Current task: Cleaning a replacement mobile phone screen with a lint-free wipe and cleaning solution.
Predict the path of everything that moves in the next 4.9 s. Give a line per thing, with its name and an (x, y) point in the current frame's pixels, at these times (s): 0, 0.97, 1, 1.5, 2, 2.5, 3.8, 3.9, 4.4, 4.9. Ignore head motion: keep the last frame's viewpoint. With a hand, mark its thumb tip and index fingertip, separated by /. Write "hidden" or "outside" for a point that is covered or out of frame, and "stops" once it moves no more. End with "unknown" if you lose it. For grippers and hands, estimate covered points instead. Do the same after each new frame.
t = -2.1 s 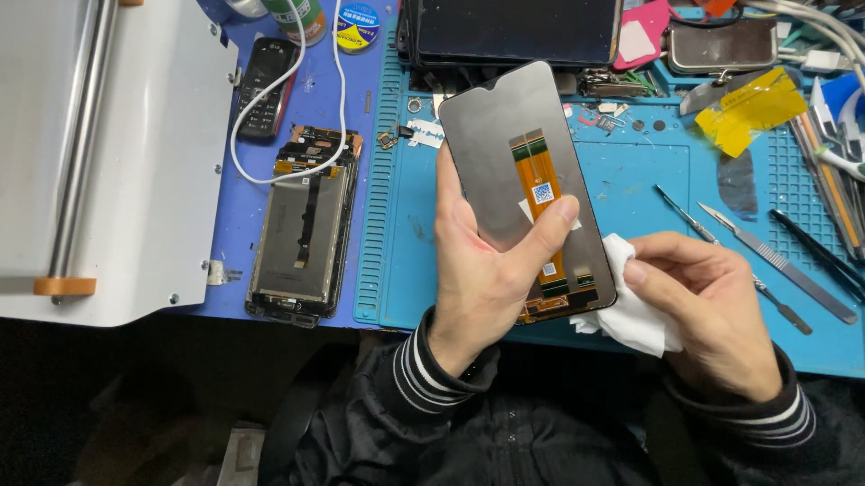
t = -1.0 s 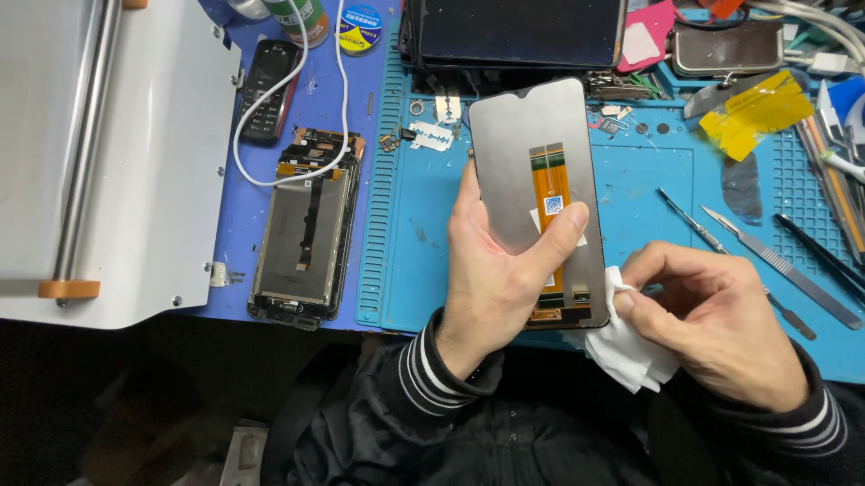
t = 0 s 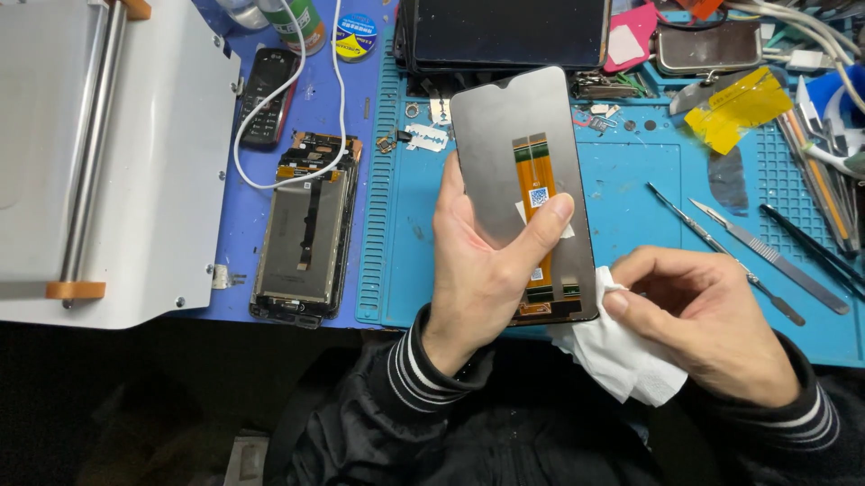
replacement phone screen with orange flex cable: (526, 197) (542, 214) (542, 215) (528, 208) (519, 213) (514, 206) (569, 204) (538, 178) (563, 204) (616, 262)
white lint-free wipe: (620, 346) (633, 346) (634, 346) (622, 341) (621, 336) (628, 339) (632, 293) (608, 314) (621, 307) (673, 255)
left hand: (561, 208)/(526, 146) (549, 209)/(491, 143) (549, 209)/(491, 142) (550, 208)/(480, 134) (520, 202)/(469, 145) (463, 184)/(464, 132) (613, 211)/(592, 163) (580, 173)/(554, 144) (605, 206)/(579, 173) (658, 282)/(636, 217)
right hand: (609, 307)/(606, 306) (618, 289)/(612, 294) (619, 287)/(612, 291) (612, 293)/(607, 292) (609, 283)/(599, 282) (616, 289)/(609, 285) (615, 245)/(611, 239) (596, 270)/(592, 271) (612, 267)/(609, 255) (671, 200)/(669, 196)

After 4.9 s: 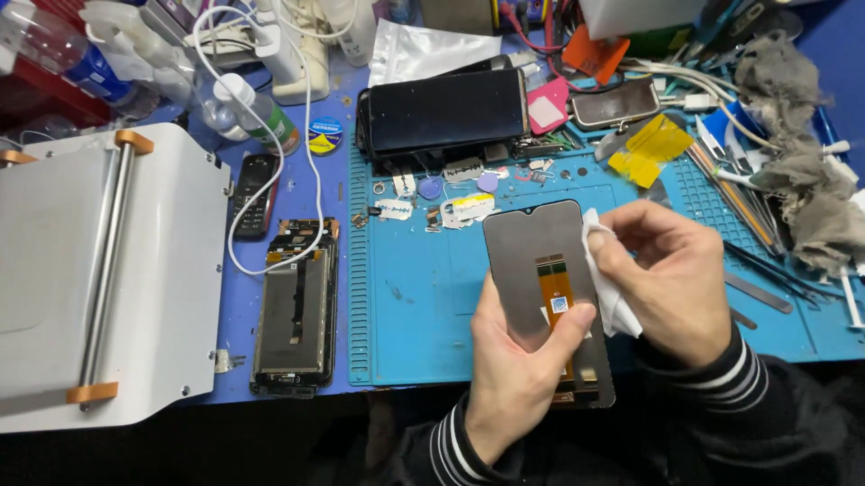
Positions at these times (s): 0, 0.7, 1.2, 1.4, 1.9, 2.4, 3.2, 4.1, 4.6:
replacement phone screen with orange flex cable: (549, 305) (503, 271) (479, 253) (473, 253) (462, 258) (511, 271) (545, 332) (541, 340) (521, 283)
white lint-free wipe: (608, 290) (578, 351) (573, 367) (574, 367) (572, 370) (601, 348) (661, 328) (643, 342) (643, 296)
left hand: (585, 317)/(557, 264) (538, 278)/(511, 241) (512, 255)/(481, 222) (499, 248)/(473, 227) (487, 250)/(460, 240) (547, 279)/(515, 242) (555, 371)/(552, 304) (541, 374)/(543, 295) (399, 230)/(446, 188)
right hand: (595, 244)/(594, 240) (560, 313)/(560, 303) (557, 328)/(554, 324) (561, 330)/(561, 320) (564, 329)/(562, 325) (579, 309)/(573, 301) (644, 295)/(629, 283) (624, 302)/(609, 309) (637, 254)/(617, 257)

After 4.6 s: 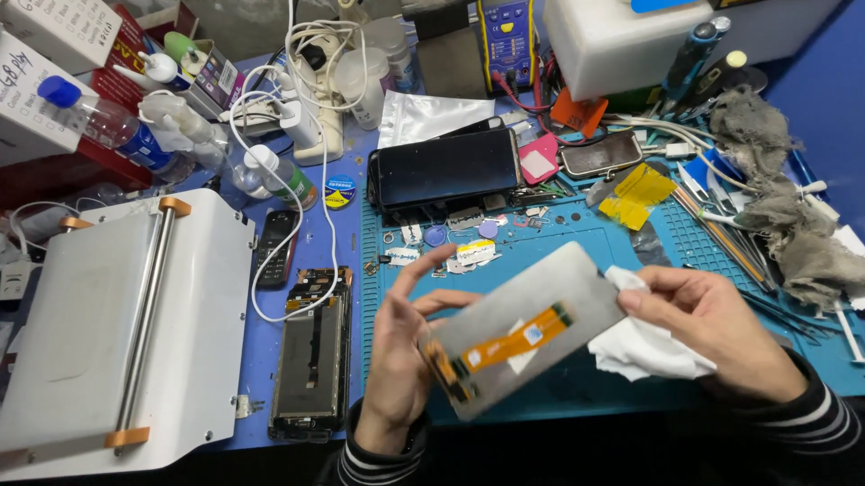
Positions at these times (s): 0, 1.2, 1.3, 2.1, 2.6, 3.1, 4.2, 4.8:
replacement phone screen with orange flex cable: (520, 332) (475, 316) (476, 315) (469, 314) (475, 318) (490, 323) (485, 322) (483, 319)
white lint-free wipe: (642, 342) (592, 383) (593, 383) (586, 371) (596, 387) (607, 373) (597, 376) (597, 371)
left hand: (403, 287)/(446, 246) (541, 314)/(530, 294) (546, 315)/(539, 302) (511, 303)/(521, 322) (528, 309)/(536, 328) (550, 325)/(554, 353) (555, 329)/(556, 342) (541, 315)/(559, 343)
right hand: (631, 301)/(614, 304) (590, 343)/(588, 338) (592, 345)/(590, 337) (587, 337)/(588, 334) (592, 346)/(591, 335) (599, 333)/(599, 326) (590, 337)/(586, 330) (588, 332)/(583, 324)

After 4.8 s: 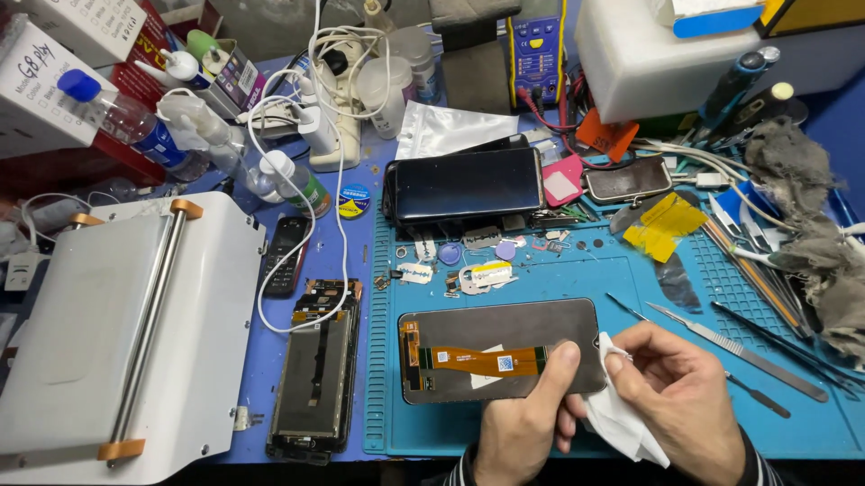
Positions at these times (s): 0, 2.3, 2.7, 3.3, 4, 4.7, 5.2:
replacement phone screen with orange flex cable: (501, 351) (518, 408) (509, 387) (532, 378) (517, 366) (526, 368) (528, 371)
white lint-free wipe: (620, 413) (645, 448) (644, 433) (659, 395) (646, 408) (650, 401) (656, 419)
left hand: (564, 352)/(582, 382) (552, 414)/(598, 397) (600, 403)/(599, 427) (608, 404)/(596, 444) (596, 391)/(598, 418) (598, 392)/(590, 439) (596, 403)/(593, 402)
right hand: (611, 370)/(606, 361) (631, 405)/(639, 399) (628, 387)/(626, 375) (646, 349)/(654, 350) (643, 367)/(636, 354) (637, 361)/(635, 359) (643, 379)/(642, 376)

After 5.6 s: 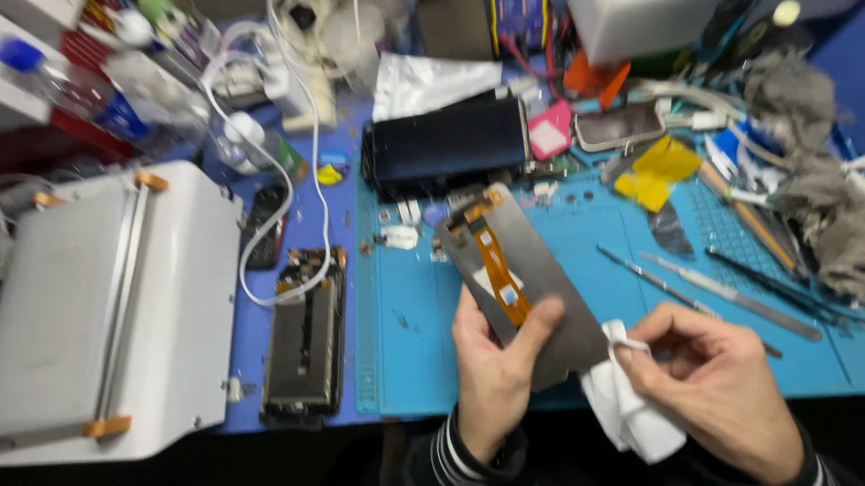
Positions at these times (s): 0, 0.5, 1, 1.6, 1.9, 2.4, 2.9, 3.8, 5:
replacement phone screen with orange flex cable: (524, 289) (504, 269) (559, 292) (566, 298) (509, 269) (476, 270) (580, 326) (543, 371) (567, 392)
white lint-free wipe: (627, 402) (595, 413) (632, 309) (631, 299) (593, 362) (572, 388) (651, 288) (591, 343) (582, 311)
left hand: (555, 307)/(531, 269) (538, 300)/(512, 258) (594, 338)/(570, 274) (601, 344)/(578, 280) (553, 310)/(524, 271) (515, 286)/(488, 264) (618, 368)/(597, 300) (544, 300)/(506, 281) (559, 310)/(530, 295)
right hand: (622, 360)/(625, 359) (590, 376)/(596, 371) (624, 269)/(630, 270) (627, 263)/(636, 267) (583, 322)/(591, 322) (563, 354)/(568, 356) (650, 245)/(657, 244) (582, 308)/(585, 301) (581, 300)/(585, 295)

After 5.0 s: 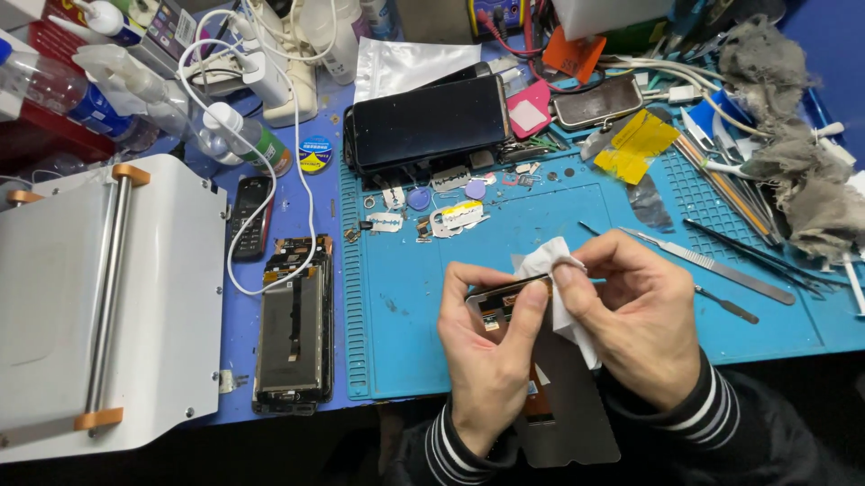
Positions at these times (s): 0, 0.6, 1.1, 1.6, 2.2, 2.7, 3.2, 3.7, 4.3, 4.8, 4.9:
replacement phone screen with orange flex cable: (546, 373) (479, 324) (467, 327) (521, 362) (445, 321) (501, 326) (547, 362) (550, 362) (562, 361) stops
white lint-free wipe: (562, 294) (580, 373) (577, 376) (557, 326) (644, 347) (590, 371) (629, 289) (648, 314) (648, 313) (648, 322) (643, 321)
left hand: (537, 293)/(510, 279) (434, 251)/(419, 249) (433, 263)/(415, 262) (498, 296)/(469, 291) (402, 249)/(384, 245) (485, 265)/(506, 219) (559, 304)/(565, 294) (573, 313)/(573, 304) (575, 326)/(580, 313) (577, 332)/(579, 321) (580, 335)/(583, 324)
right hand: (561, 283)/(565, 278) (570, 362)/(578, 359) (568, 361)/(574, 357) (556, 322)/(558, 315) (646, 341)/(649, 329) (588, 358)/(593, 342) (638, 273)/(633, 256) (634, 298)/(624, 296) (635, 311)/(637, 321) (626, 308)/(632, 327) (622, 308)/(630, 325)

